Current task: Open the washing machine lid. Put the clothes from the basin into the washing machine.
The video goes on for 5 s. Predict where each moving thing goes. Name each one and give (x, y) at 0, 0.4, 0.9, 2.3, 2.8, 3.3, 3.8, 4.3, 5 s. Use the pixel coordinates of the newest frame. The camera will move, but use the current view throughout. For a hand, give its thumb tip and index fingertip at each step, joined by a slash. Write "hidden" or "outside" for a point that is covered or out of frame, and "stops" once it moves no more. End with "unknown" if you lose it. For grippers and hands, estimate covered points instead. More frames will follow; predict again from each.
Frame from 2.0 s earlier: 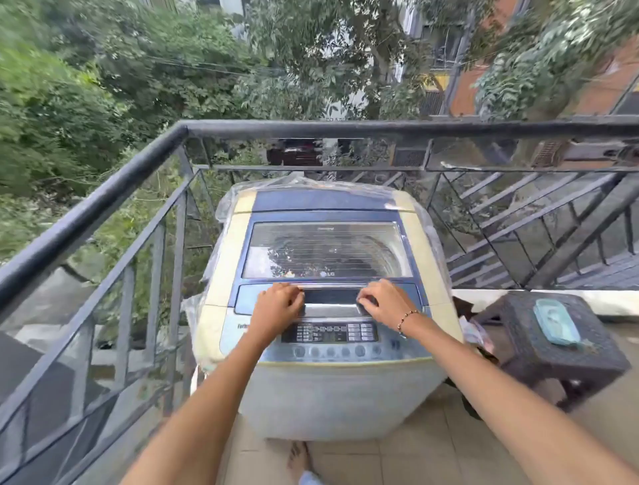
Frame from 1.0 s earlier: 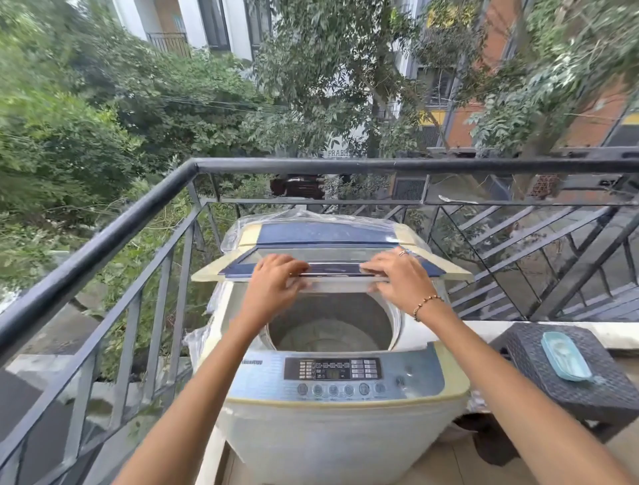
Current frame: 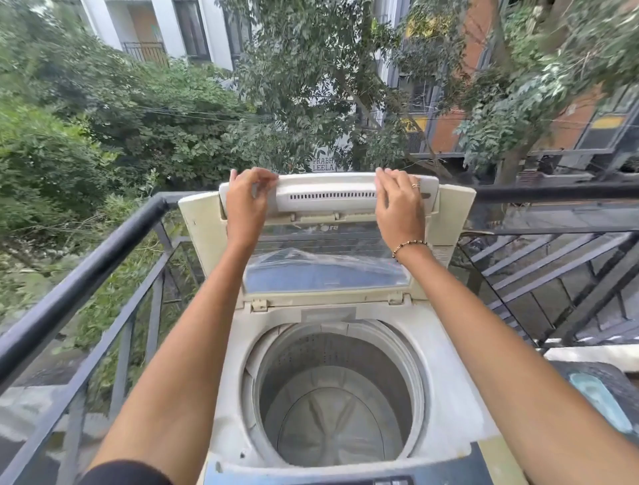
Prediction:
washing machine lid with glass window: (326, 242) (327, 242) (327, 241) (296, 245) stops
white garment: (599, 478) (599, 478) (599, 478) (599, 478) (599, 478) (493, 410) (478, 414) (499, 363) (358, 343)
left hand: (272, 177)/(273, 177) (272, 170)/(276, 171) (272, 168)/(276, 169) (370, 265)/(370, 251) (525, 311)/(524, 303) (477, 403)/(470, 401) (485, 389)/(460, 418) (491, 332)/(509, 341) (362, 330)/(352, 325)
right hand: (382, 181)/(381, 172) (376, 174)/(375, 165) (374, 171)/(374, 161) (442, 262)/(437, 251) (534, 339)/(526, 345) (491, 430)/(495, 403) (502, 417)/(505, 408) (540, 346)/(514, 348) (412, 312)/(413, 305)

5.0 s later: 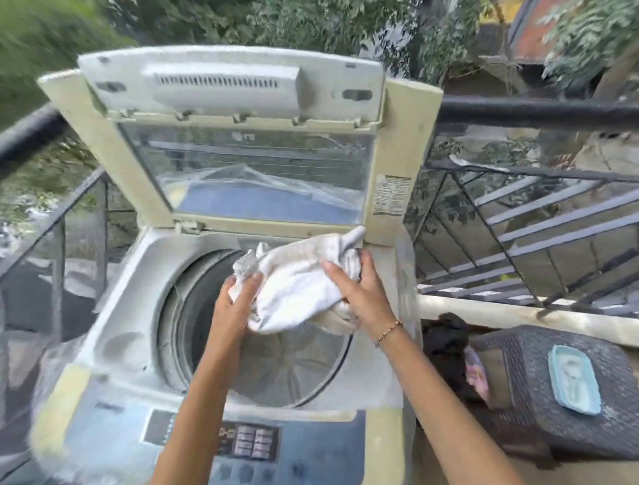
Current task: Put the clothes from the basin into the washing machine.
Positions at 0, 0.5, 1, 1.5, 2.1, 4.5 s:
white garment: (298, 282) (286, 361) stops
large black garment: (445, 350) (445, 350) (445, 350) (445, 350) (457, 356) (456, 369)
left hand: (262, 276)/(259, 267) (237, 288)/(219, 288) (403, 267)/(411, 262) (449, 344)/(457, 347) (426, 371)/(430, 374) (408, 360)/(414, 367)
right hand: (324, 264)/(336, 254) (293, 302)/(303, 286) (425, 278)/(418, 276) (472, 355)/(470, 359) (449, 361)/(447, 354) (464, 357)/(464, 363)

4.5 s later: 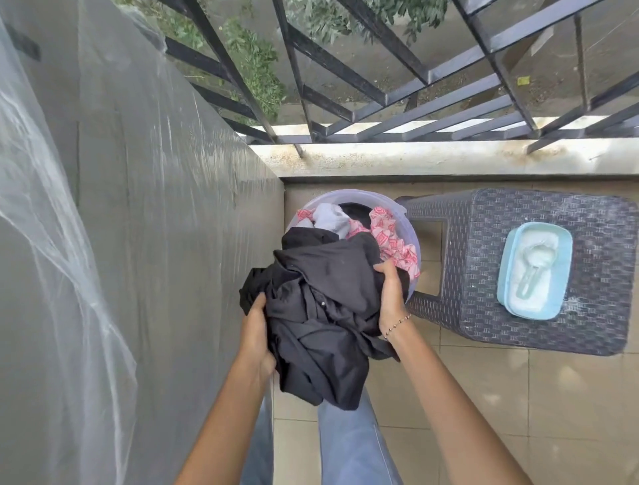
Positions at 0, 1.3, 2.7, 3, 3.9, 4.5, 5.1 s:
large black garment: (321, 310) (316, 271) outside outside (66, 287) stops
white fluffy towel: (327, 219) (327, 219) (327, 219) (327, 219) (327, 219) (327, 219) (318, 253)
left hand: (267, 285)/(287, 286) (259, 258)/(282, 254) unknown
right hand: (364, 265)/(363, 273) (373, 271)/(339, 258) outside outside outside (377, 257)/(358, 253) (335, 270)/(315, 252)

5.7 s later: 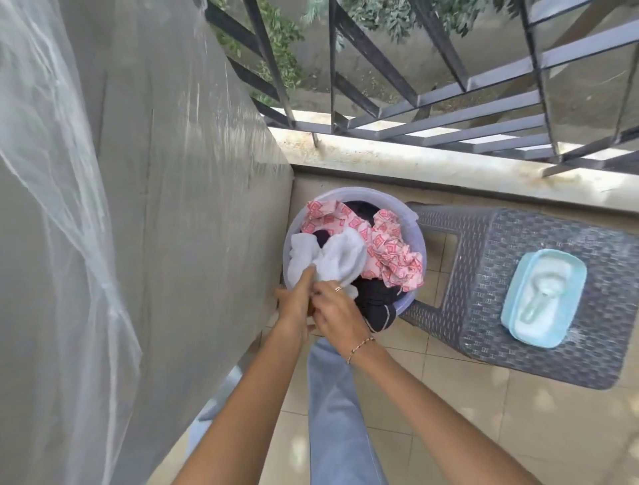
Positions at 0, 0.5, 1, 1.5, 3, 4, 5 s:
white fluffy towel: (326, 260) (327, 286) (352, 253) (278, 111) (69, 227) stops
pink patterned cloth: (381, 245) (381, 245) (381, 245) (381, 245) (381, 245) (373, 240) (354, 256)
left hand: (318, 264)/(297, 284) (304, 301)/(306, 303) (357, 250)/(318, 223) unknown
right hand: (317, 308)/(312, 314) (347, 264)/(340, 269) (388, 239)/(363, 257) unknown

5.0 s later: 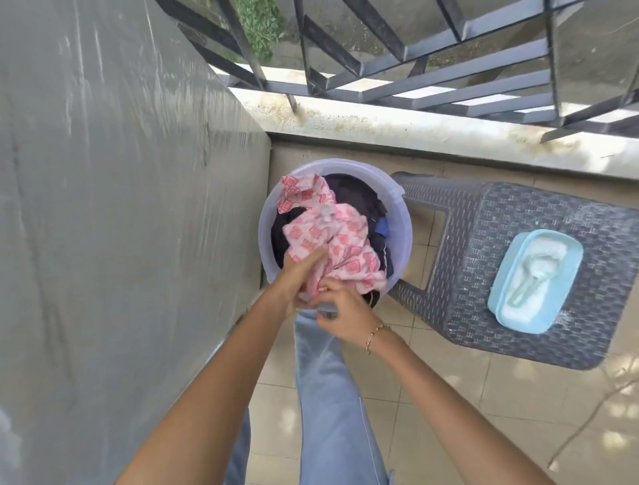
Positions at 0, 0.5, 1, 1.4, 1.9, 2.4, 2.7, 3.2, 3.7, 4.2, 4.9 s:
pink patterned cloth: (329, 240) (319, 290) (310, 250) (316, 234) (309, 259) (330, 256) (339, 224) (71, 260) hidden outside outside
left hand: (327, 251)/(308, 250) (308, 300)/(320, 300) (264, 238)/(282, 228) (307, 242)/(317, 249) (288, 256)/(304, 234) (319, 238)/(325, 241) (321, 201)/(313, 187) unknown
right hand: (318, 314)/(308, 309) (339, 236)/(346, 229) (362, 239)/(347, 243) (297, 276)/(287, 274) (320, 234)/(319, 215) (350, 222)/(357, 217) (369, 263)/(347, 231) unknown

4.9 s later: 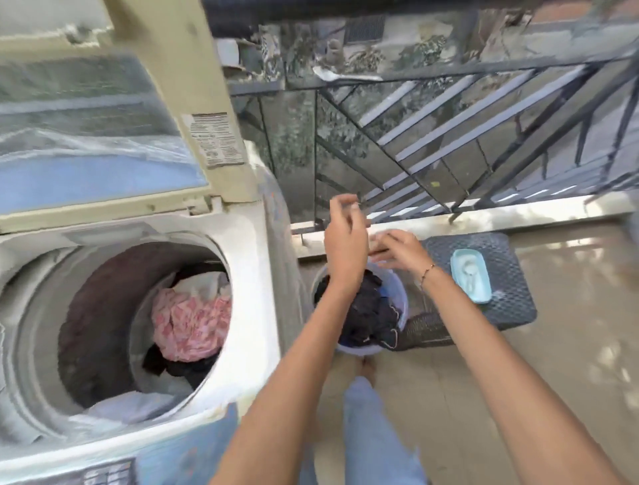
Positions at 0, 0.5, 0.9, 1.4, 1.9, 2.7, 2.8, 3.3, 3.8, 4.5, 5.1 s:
dark charcoal garment: (361, 310) (361, 310) (361, 310) (351, 278) (358, 269) (362, 270) (364, 261) (361, 270) (363, 264) (392, 261) (298, 231)
left hand: (354, 211)/(356, 200) (353, 299)/(338, 288) (344, 311)/(331, 306) (335, 307)/(320, 314) (334, 306)/(334, 304) (338, 299)/(335, 303) (342, 279)/(348, 289) (339, 303)/(342, 302) (330, 282)/(337, 285) (365, 263)/(364, 257) (264, 200)/(254, 188)
right hand: (378, 236)/(371, 241) (383, 300)/(379, 301) (362, 325)/(363, 298) (342, 313)/(344, 311) (364, 288)/(360, 286) (362, 289)/(371, 287) (353, 298)/(356, 303) (361, 277)/(354, 277) (383, 274)/(361, 285) (389, 283)/(384, 293) (355, 222)/(327, 226)

